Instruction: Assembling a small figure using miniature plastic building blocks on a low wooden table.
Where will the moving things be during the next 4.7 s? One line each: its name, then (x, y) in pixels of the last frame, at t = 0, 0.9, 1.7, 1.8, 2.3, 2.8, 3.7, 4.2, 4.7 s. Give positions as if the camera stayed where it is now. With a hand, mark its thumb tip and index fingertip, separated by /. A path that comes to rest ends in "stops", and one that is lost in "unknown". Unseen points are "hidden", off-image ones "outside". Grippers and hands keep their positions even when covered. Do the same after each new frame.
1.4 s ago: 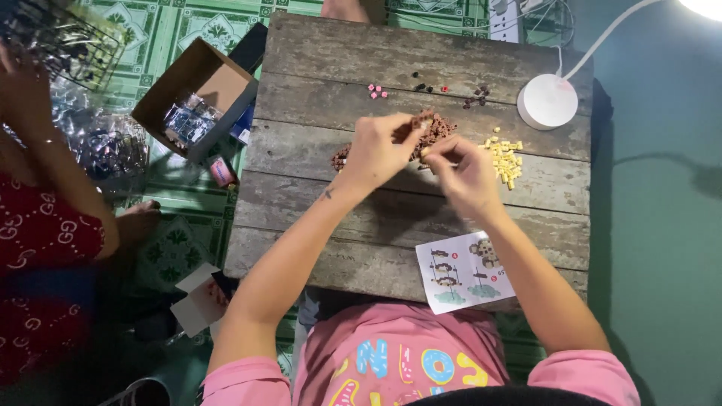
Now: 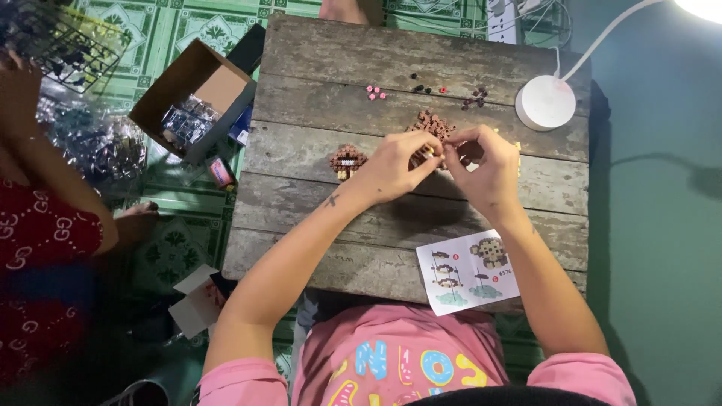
small brown block assembly: (441, 143) (422, 132) (429, 144) (429, 144) (431, 144) (420, 132) (433, 141) (432, 142) (415, 131)
left hand: (438, 158)/(442, 156) (422, 135)/(435, 113) (422, 147)/(433, 139) (419, 147)/(430, 141) (423, 149)/(432, 149) (420, 138)/(431, 126) (428, 145)/(435, 145) (427, 145)/(434, 145) (420, 134)/(427, 133)
right hand: (451, 144)/(452, 139) (506, 151)/(501, 152) (433, 143)/(435, 135) (431, 145)/(432, 138) (437, 143)/(436, 139) (434, 146)/(431, 140) (442, 140)/(442, 140) (440, 140)/(439, 140) (457, 137)/(454, 132)

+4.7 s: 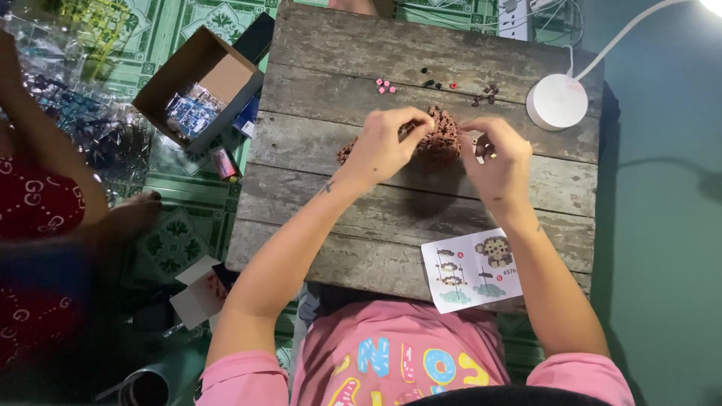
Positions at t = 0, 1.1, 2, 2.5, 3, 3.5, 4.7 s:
small brown block assembly: (425, 126) (432, 134) (442, 139) (447, 136) (449, 136) (447, 135) (445, 144)
left hand: (431, 129)/(437, 128) (424, 140)/(446, 134) (440, 148)/(446, 139) (442, 137)/(450, 133) (443, 132)/(452, 130) (437, 144)/(453, 124) (440, 149)/(455, 131)
right hand: (467, 133)/(464, 129) (495, 135)/(490, 124) (449, 140)/(451, 131) (447, 140)/(452, 131) (451, 139)/(455, 132) (452, 138)/(455, 131) (451, 149)/(454, 143)

